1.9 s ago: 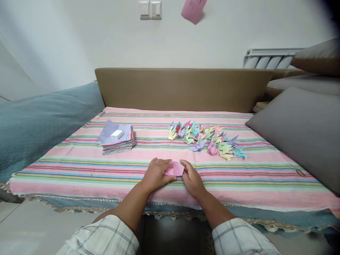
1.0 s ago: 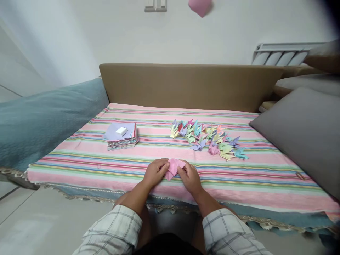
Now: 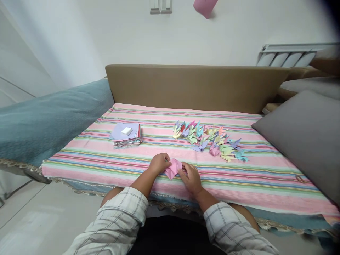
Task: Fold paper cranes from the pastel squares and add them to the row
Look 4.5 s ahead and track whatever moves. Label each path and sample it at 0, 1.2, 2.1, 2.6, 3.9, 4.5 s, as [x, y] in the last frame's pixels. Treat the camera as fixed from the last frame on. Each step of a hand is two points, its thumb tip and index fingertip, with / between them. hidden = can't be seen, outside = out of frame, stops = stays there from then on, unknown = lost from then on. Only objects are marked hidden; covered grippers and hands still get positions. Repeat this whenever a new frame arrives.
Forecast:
left hand: [169, 164]/[169, 162] [174, 178]/[172, 164] [176, 174]/[175, 171] [175, 173]/[171, 175] [178, 174]/[172, 173] [175, 171]/[171, 172]
right hand: [179, 169]/[178, 164] [179, 169]/[178, 165] [179, 173]/[182, 159] [180, 170]/[181, 160] [181, 172]/[178, 170] [181, 169]/[181, 171]

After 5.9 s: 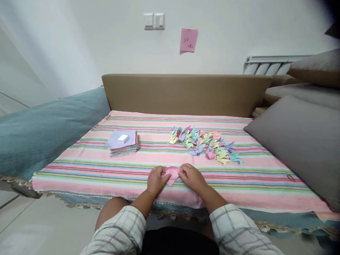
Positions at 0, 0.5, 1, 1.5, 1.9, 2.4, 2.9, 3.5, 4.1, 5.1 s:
left hand: [169, 174]/[164, 174] [169, 174]/[165, 174] [171, 179]/[168, 175] [168, 179]/[165, 179] [167, 177]/[164, 177] [169, 177]/[172, 169] [173, 177]/[179, 174] [175, 176]/[176, 178] [173, 176]/[176, 169] [174, 175]/[178, 174]
right hand: [180, 173]/[181, 175] [179, 173]/[180, 176] [177, 178]/[178, 177] [175, 176]/[178, 179] [175, 177]/[178, 179] [180, 174]/[179, 167] [183, 174]/[181, 171] [182, 174]/[181, 174] [182, 172]/[183, 174] [184, 169]/[182, 170]

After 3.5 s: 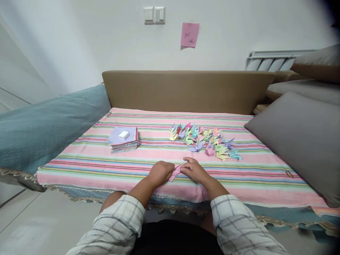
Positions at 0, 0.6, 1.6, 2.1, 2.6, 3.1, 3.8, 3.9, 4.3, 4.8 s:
left hand: [174, 172]/[175, 173] [172, 171]/[176, 165] [173, 171]/[178, 169] [173, 171]/[176, 170] [172, 172]/[176, 168] [172, 173]/[176, 168] [173, 179]/[174, 172] stops
right hand: [181, 169]/[180, 170] [181, 168]/[182, 170] [183, 165]/[181, 166] [184, 167]/[178, 167] [180, 170]/[177, 167] [180, 170]/[178, 162] [181, 175]/[177, 170] [182, 174]/[182, 169] [181, 176]/[176, 172] [179, 178]/[175, 175]

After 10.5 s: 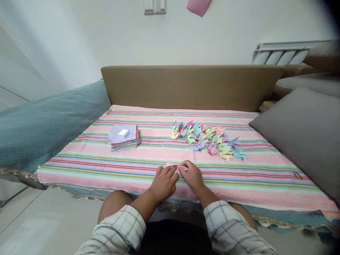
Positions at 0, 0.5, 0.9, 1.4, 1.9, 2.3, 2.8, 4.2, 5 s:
right hand: [180, 167]/[181, 167] [181, 166]/[181, 167] [186, 166]/[183, 167] [186, 167]/[181, 164] [186, 169]/[180, 167] [186, 171]/[179, 168] [187, 170]/[181, 168] [184, 163]/[187, 171] [184, 165]/[188, 171]

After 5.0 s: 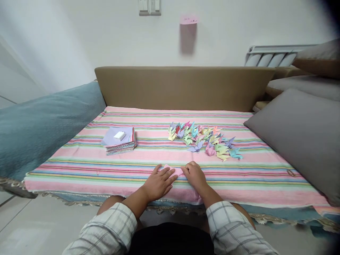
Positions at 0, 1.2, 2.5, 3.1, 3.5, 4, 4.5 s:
pink folded origami paper: [177, 171] [180, 173] [168, 176] [168, 175] stops
left hand: [172, 186]/[179, 176] [172, 186]/[179, 177] [164, 174]/[166, 171] [163, 175]/[164, 172] [161, 175]/[164, 172] [159, 176]/[164, 174] [154, 179]/[160, 175]
right hand: [182, 166]/[186, 173] [185, 179]/[186, 171] [170, 189]/[170, 172] [169, 187]/[168, 172] unknown

